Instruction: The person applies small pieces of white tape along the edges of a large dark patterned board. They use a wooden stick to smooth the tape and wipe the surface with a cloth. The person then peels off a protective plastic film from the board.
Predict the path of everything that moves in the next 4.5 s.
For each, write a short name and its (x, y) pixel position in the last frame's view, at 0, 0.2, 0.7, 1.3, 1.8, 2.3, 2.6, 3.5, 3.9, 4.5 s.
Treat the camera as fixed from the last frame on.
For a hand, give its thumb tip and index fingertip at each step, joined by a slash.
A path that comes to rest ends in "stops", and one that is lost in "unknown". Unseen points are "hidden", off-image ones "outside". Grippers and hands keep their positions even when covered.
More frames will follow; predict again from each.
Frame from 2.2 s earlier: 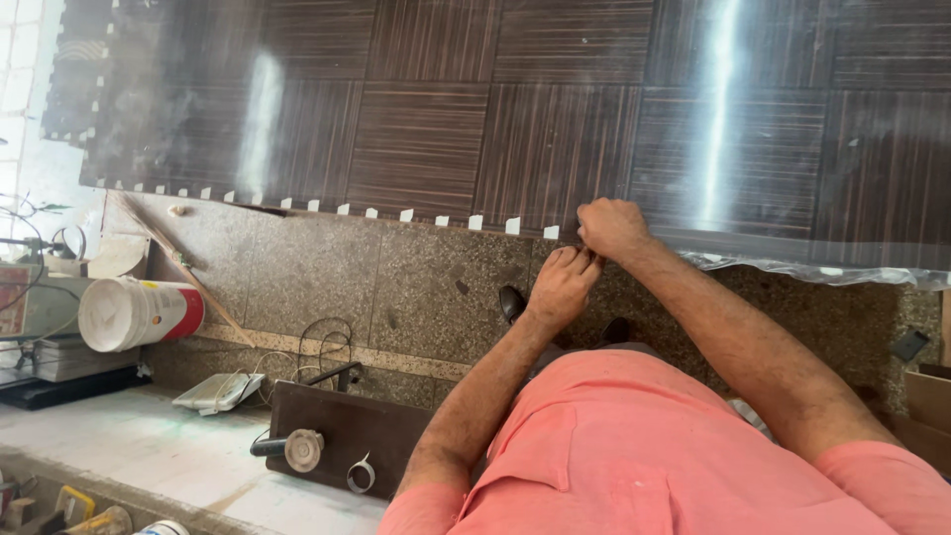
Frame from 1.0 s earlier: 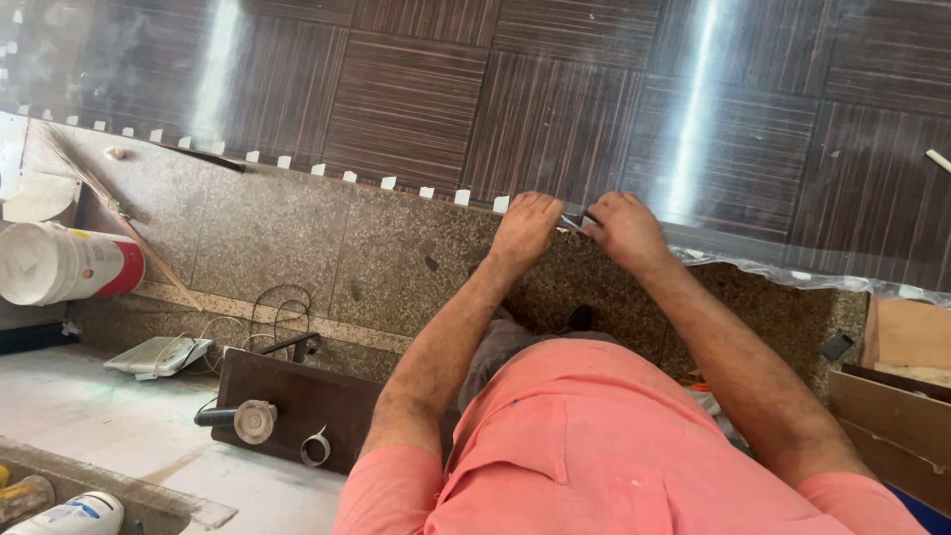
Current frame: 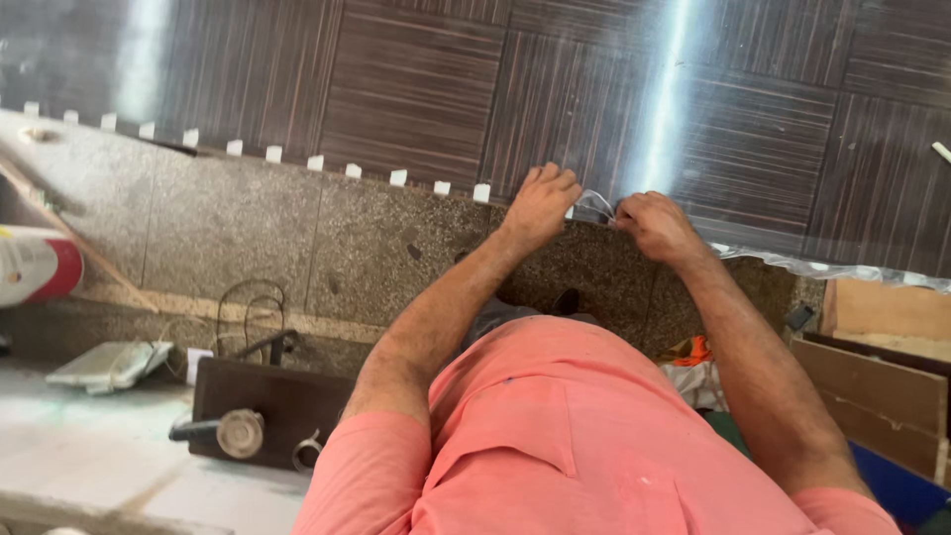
clear protective plastic film: (728, 250) (721, 246) (687, 239) (744, 258) (750, 259) (752, 266) (738, 261) (689, 246) (630, 227) (631, 231)
left hand: (558, 209)/(572, 197) (560, 212)/(566, 205) (539, 207)/(559, 187) (551, 214)/(552, 206) (541, 218)/(559, 200) (526, 219)/(532, 218) (531, 216)/(534, 213) (524, 235)/(524, 225) (516, 243)/(520, 227) (470, 187)/(483, 178)
right hand: (619, 224)/(623, 221) (620, 212)/(626, 202) (560, 205)/(570, 203) (573, 215)/(570, 208) (578, 217)/(577, 215) (575, 229)/(576, 222) (595, 221)/(601, 202) (580, 197)/(583, 188) (490, 199)/(495, 193) (501, 210)/(506, 208)

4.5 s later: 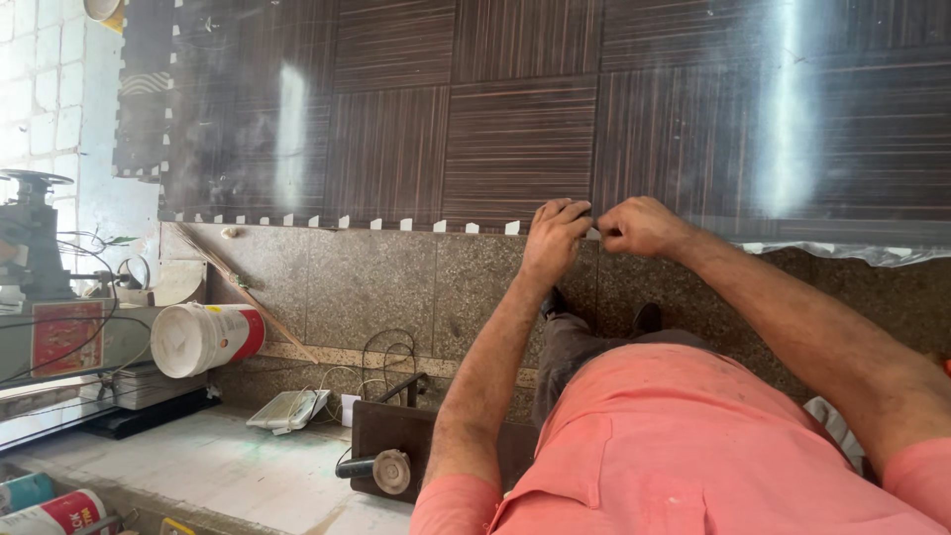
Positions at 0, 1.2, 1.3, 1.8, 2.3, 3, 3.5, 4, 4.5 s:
clear protective plastic film: (765, 247) (709, 250) (713, 254) (721, 254) (716, 253) (642, 243) (661, 249) (690, 257) (691, 258)
left hand: (577, 226)/(589, 216) (524, 237)/(539, 221) (527, 235)/(538, 223) (540, 250)/(542, 247) (542, 268)/(549, 251) (472, 234)/(483, 221) (492, 226)/(505, 209) (495, 240)/(500, 235) (503, 249)/(506, 248)
right hand: (612, 243)/(617, 240) (550, 240)/(555, 233) (554, 239)/(556, 233) (557, 215)/(563, 214) (532, 225)/(538, 219) (522, 220)/(528, 217) (524, 224)/(521, 218) (513, 238)/(516, 234) (471, 220)/(496, 216)

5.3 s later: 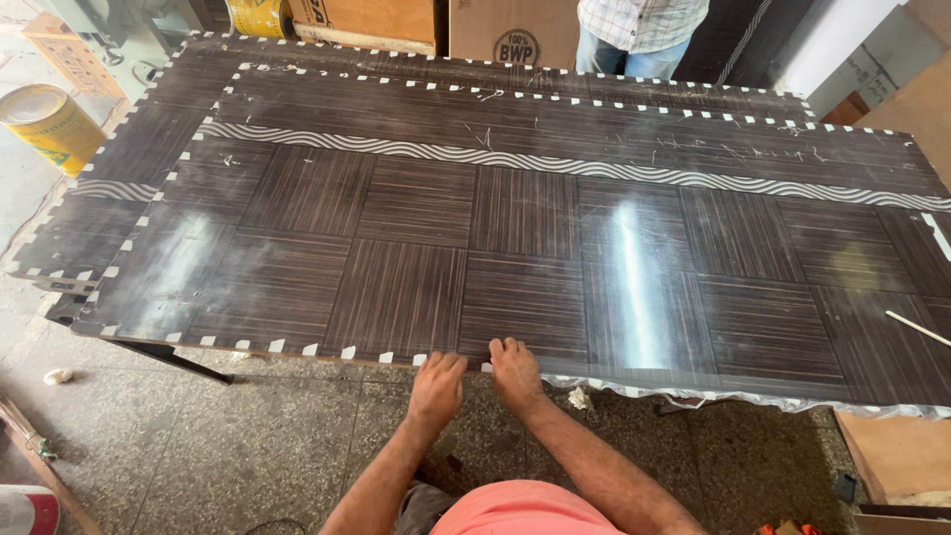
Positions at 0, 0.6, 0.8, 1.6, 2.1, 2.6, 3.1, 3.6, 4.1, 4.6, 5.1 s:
clear protective plastic film: (654, 389) (668, 391) (668, 394) (650, 391) (625, 381) (603, 381) (619, 391) (606, 392) (624, 393) (574, 390) (538, 380)
left hand: (457, 376)/(465, 362) (475, 370)/(481, 361) (489, 368)/(487, 368) (443, 378)/(453, 362) (436, 357)/(440, 354) (438, 358)/(447, 351) (439, 368)/(448, 361) (436, 369)/(446, 364) (419, 361)/(428, 350) (412, 357)/(422, 340) (394, 370)/(403, 365)
right hand: (492, 363)/(496, 355) (493, 368)/(493, 366) (507, 355)/(503, 359) (462, 364)/(467, 360) (470, 361)/(468, 356) (467, 366)/(465, 359) (472, 369)/(471, 370) (447, 373)/(449, 358) (448, 373)/(453, 368) (433, 369)/(433, 369) (407, 376)/(412, 354)

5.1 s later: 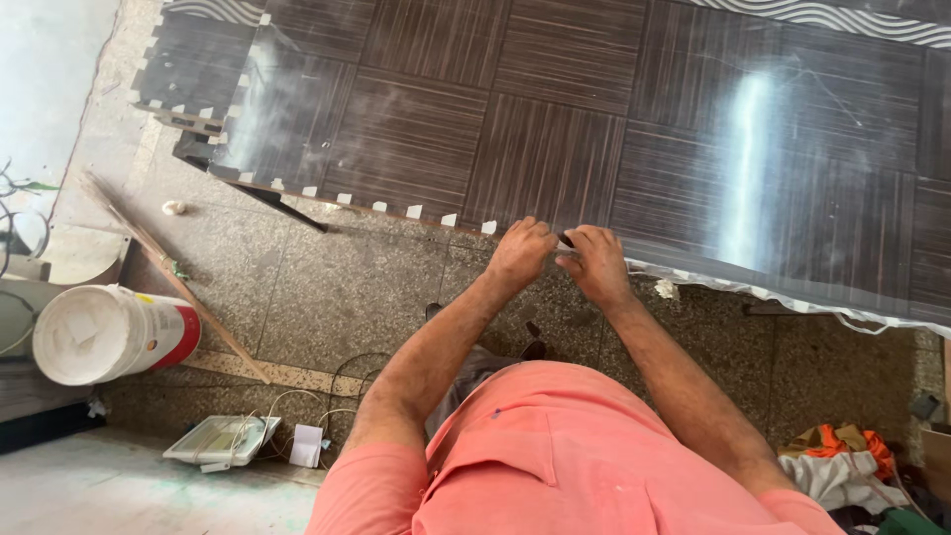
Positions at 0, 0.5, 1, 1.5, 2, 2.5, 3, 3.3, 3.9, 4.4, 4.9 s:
clear protective plastic film: (713, 282) (737, 286) (714, 277) (682, 274) (688, 274) (682, 276) (667, 273) (658, 267) (636, 259) (601, 256) (608, 252)
left hand: (540, 249)/(550, 245) (494, 218)/(506, 201) (506, 227)/(522, 219) (502, 231)/(518, 216) (492, 226)/(501, 224) (485, 225)/(493, 224) (489, 230)/(494, 229) (478, 217)/(497, 200) (472, 214)/(488, 204) (392, 158)/(382, 152) (449, 211)/(453, 205)
right hand: (558, 258)/(566, 235) (543, 245)/(557, 229) (530, 240)/(536, 239) (521, 235)/(523, 235) (512, 242)/(518, 245) (514, 239)/(525, 216) (505, 235)/(512, 227) (510, 230)/(513, 230) (485, 230)/(490, 217) (461, 215)/(468, 211) (455, 212)/(460, 203)

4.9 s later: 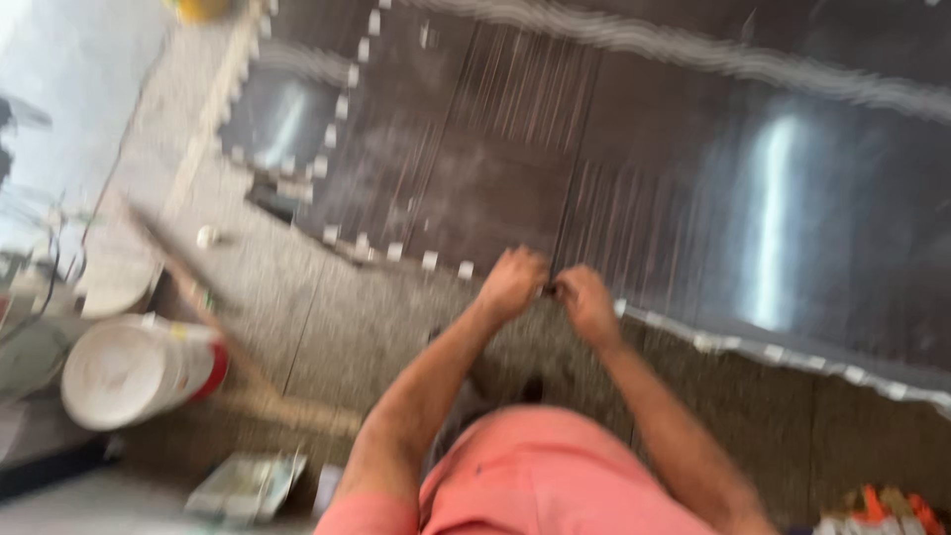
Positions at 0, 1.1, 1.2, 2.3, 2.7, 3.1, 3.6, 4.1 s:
clear protective plastic film: (721, 342) (681, 337) (673, 342) (651, 334) (663, 340) (649, 333) (640, 328) (616, 324)
left hand: (539, 285)/(542, 279) (520, 295)/(519, 288) (516, 289)/(523, 277) (489, 287)/(503, 282) (482, 283)/(488, 281) (482, 285)/(488, 283) (464, 273)/(469, 273) (457, 278)/(466, 275)
right hand: (553, 290)/(557, 280) (524, 292)/(528, 289) (523, 292)/(528, 289) (501, 298)/(507, 284) (505, 298)/(515, 295) (493, 284)/(501, 276) (478, 286)/(491, 272) (483, 285)/(487, 280)

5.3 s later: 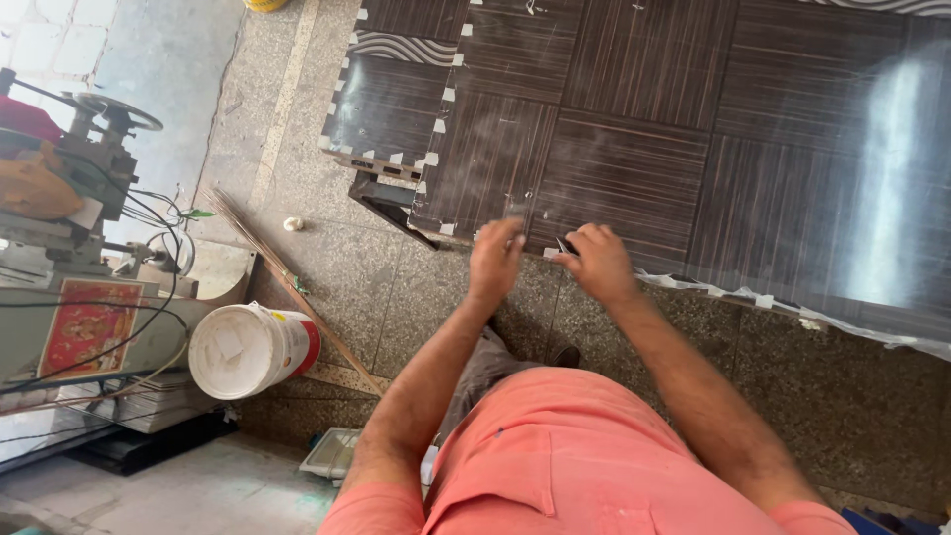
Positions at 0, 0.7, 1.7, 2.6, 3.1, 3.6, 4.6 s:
clear protective plastic film: (721, 291) (697, 286) (683, 295) (685, 301) (684, 300) (673, 308) (612, 284)
left hand: (519, 236)/(520, 218) (267, 34)/(298, 7) (409, 182)/(422, 175) (481, 242)/(483, 221) (489, 248)/(499, 238) (487, 256)/(493, 257) (461, 236)/(471, 235)
right hand: (564, 255)/(574, 242) (546, 241)/(553, 251) (538, 248)/(545, 249) (520, 247)/(527, 240) (508, 252)/(520, 242) (492, 263)/(506, 256) (476, 254)/(485, 242)

